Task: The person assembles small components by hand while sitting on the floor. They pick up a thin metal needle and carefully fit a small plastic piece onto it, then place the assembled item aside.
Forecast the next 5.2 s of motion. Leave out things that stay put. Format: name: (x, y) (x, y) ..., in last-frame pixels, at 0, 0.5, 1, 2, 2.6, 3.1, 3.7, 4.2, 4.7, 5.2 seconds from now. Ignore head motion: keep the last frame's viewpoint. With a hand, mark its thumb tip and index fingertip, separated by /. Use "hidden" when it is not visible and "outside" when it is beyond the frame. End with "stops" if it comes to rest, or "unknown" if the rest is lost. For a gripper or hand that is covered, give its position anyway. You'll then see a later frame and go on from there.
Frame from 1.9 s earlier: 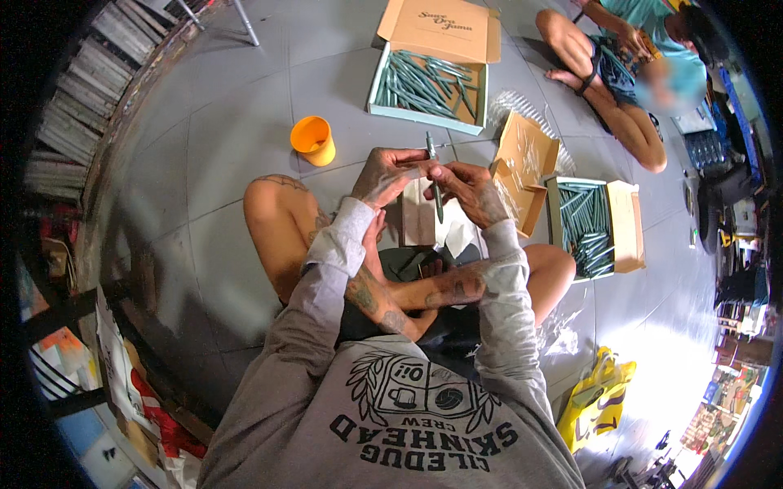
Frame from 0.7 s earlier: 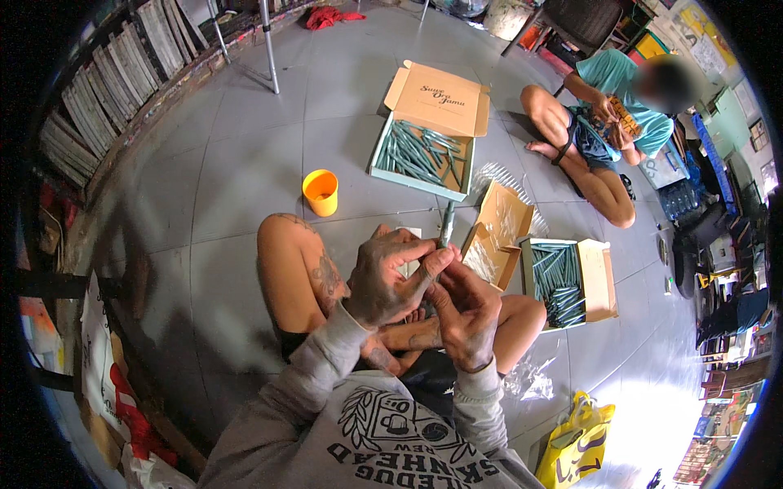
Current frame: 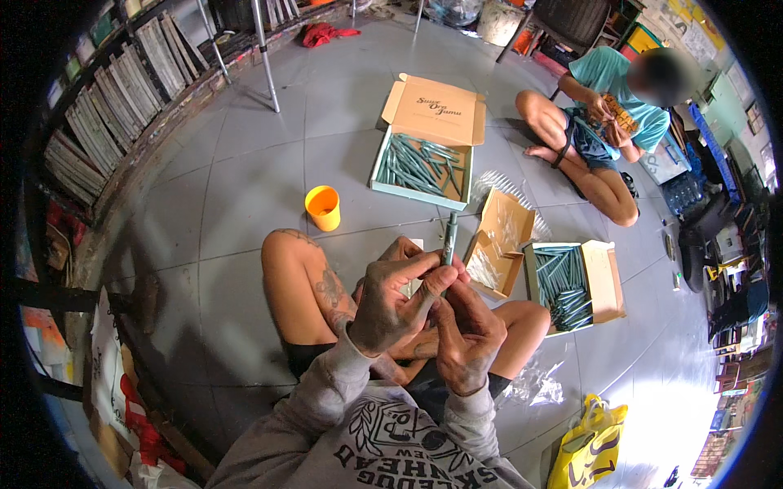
teal pen: (443, 267) (463, 276) (432, 252) (446, 286) (440, 294) (436, 297) (430, 299) (421, 295) (409, 279) (405, 279)
left hand: (454, 266)/(458, 275) (466, 272)/(469, 272) (427, 239)/(445, 239) (450, 299)/(447, 298) (440, 299)/(447, 297) (435, 302)/(437, 300) (432, 287)/(449, 310) (418, 283)/(435, 300) (403, 264)/(427, 272) (399, 263)/(421, 264)
right hand: (439, 301)/(448, 273) (455, 302)/(455, 285) (438, 323)/(462, 284) (452, 273)/(459, 258) (449, 281)/(455, 252) (456, 282)/(457, 270) (453, 267)/(462, 255) (444, 273)/(449, 262) (434, 289)/(435, 276) (417, 306)/(416, 279)

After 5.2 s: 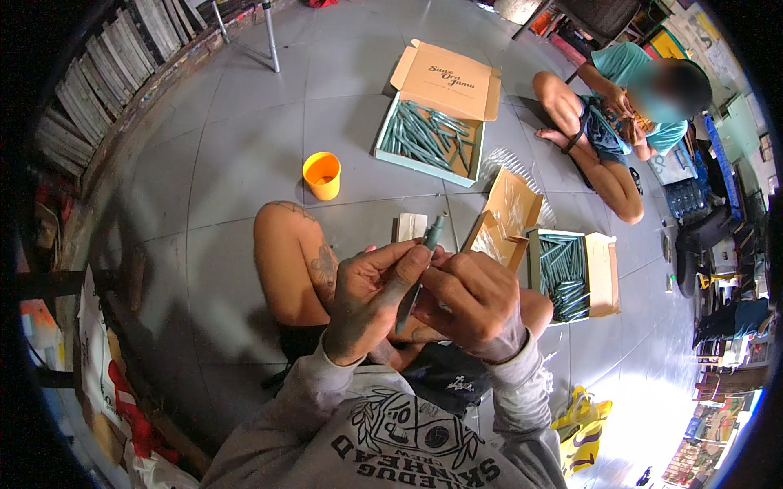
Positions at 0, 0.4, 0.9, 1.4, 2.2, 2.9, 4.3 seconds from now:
teal pen: (420, 271) (406, 266) (396, 254) (386, 244) (381, 242) (373, 204) hidden
left hand: (415, 254)/(438, 254) (390, 235)/(418, 235) (378, 224)/(407, 225) (361, 213)/(393, 212) (363, 201)/(387, 202) (358, 177)/(374, 170) (406, 141)/(405, 135)
right hand: (430, 301)/(434, 273) (415, 307)/(421, 291) (406, 322)/(412, 309) (401, 330)/(401, 321) (396, 346)/(391, 335) (391, 378)/(390, 369) (447, 304)/(446, 308)

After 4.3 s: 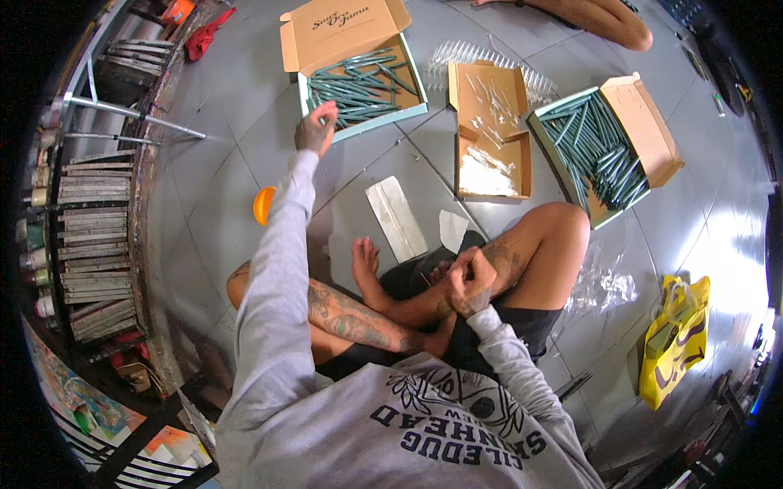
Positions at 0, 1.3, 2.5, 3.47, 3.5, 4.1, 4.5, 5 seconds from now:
left hand: (335, 112)/(334, 105) (456, 231)/(452, 219) (417, 252)/(403, 239) (401, 218)/(392, 211) (401, 218)/(392, 211) (401, 219)/(394, 210) (399, 224)/(385, 211) (455, 317)/(446, 281)
right hand: (457, 264)/(461, 267) (603, 188)/(616, 191) (379, 180)/(383, 170) (381, 180)/(392, 178) (381, 180)/(392, 179) (382, 185)/(396, 182) (384, 189)/(393, 178) (578, 145)/(580, 140)

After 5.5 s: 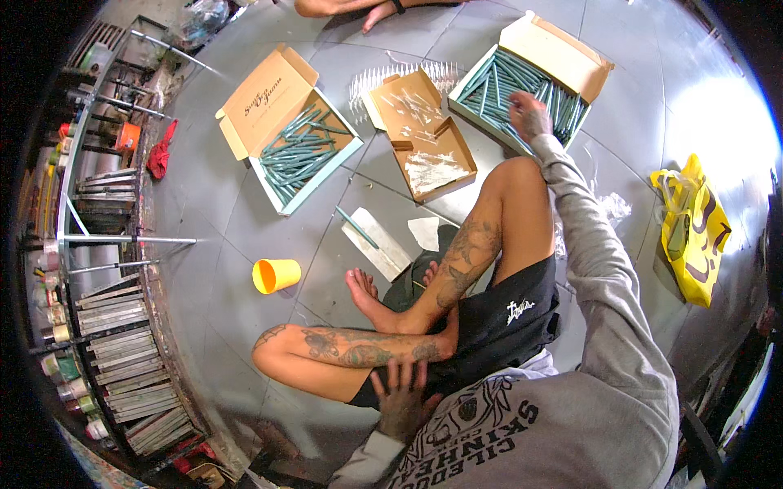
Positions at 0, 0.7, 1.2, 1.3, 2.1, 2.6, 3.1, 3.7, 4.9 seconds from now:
clear sticker strip with white lettering: hidden hidden (398, 238) (394, 251) (414, 262) (407, 253) (398, 259) (394, 265) (395, 271)
left hand: (438, 397)/(422, 366) (392, 389)/(383, 369) (397, 258)/(396, 248) (397, 259)/(394, 250) (417, 267)/(418, 271) (411, 266)/(416, 269) (392, 263)/(396, 273) (386, 259)/(387, 255) (372, 258)/(377, 258)
right hand: (509, 108)/(511, 100) (436, 152)/(441, 149) (402, 255)/(405, 258) (399, 263)/(402, 265) (397, 241)/(412, 248) (398, 245)/(411, 253) (405, 263)/(392, 247) (399, 264)/(404, 263) (399, 268)/(402, 269)

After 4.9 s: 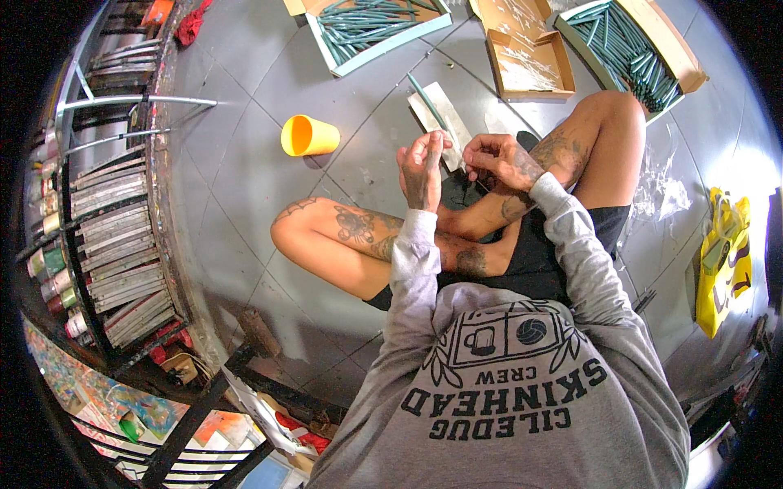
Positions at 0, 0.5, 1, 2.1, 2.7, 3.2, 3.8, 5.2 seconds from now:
clear sticker strip with white lettering: (460, 161) (466, 146) (464, 161) (465, 155) (466, 146) (465, 147) (468, 141) (467, 148)
left hand: (442, 137)/(443, 141) (471, 163)/(470, 162) (457, 154)/(456, 150) (464, 150)/(456, 147) (471, 151)/(463, 145) (464, 144)/(453, 141) (475, 149)/(463, 144) (473, 150)/(463, 144)
right hand: (468, 158)/(468, 161) (473, 151)/(475, 152) (473, 158)/(470, 158) (473, 151)/(474, 151) (471, 148)/(476, 148) (477, 146)/(475, 145) (475, 143)/(477, 142) (477, 150)/(479, 149)

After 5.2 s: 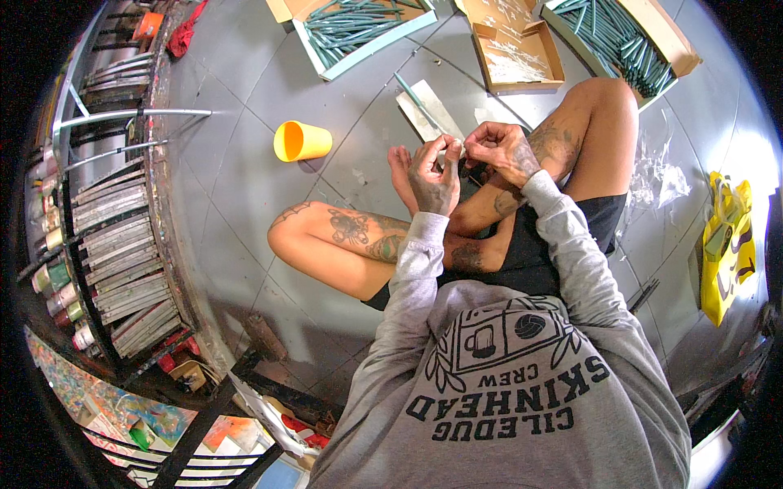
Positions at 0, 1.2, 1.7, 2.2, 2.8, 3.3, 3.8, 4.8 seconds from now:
clear sticker strip with white lettering: (458, 144) (416, 135) (435, 164) (401, 156) (416, 153) (453, 175) (383, 163) (470, 192)
left hand: (462, 146)/(453, 140) (456, 169)/(453, 163) (453, 182)/(440, 174) (445, 185)/(438, 171) (443, 196)/(430, 185) (451, 206)/(439, 193) (426, 202)/(411, 189) (455, 211)/(442, 202)
right hand: (468, 146)/(470, 145) (477, 176)/(473, 169) (476, 186)/(476, 176) (469, 182)/(467, 181) (469, 194)/(468, 198) (465, 204)/(473, 204) (462, 214)/(461, 202) (462, 204)/(470, 207)

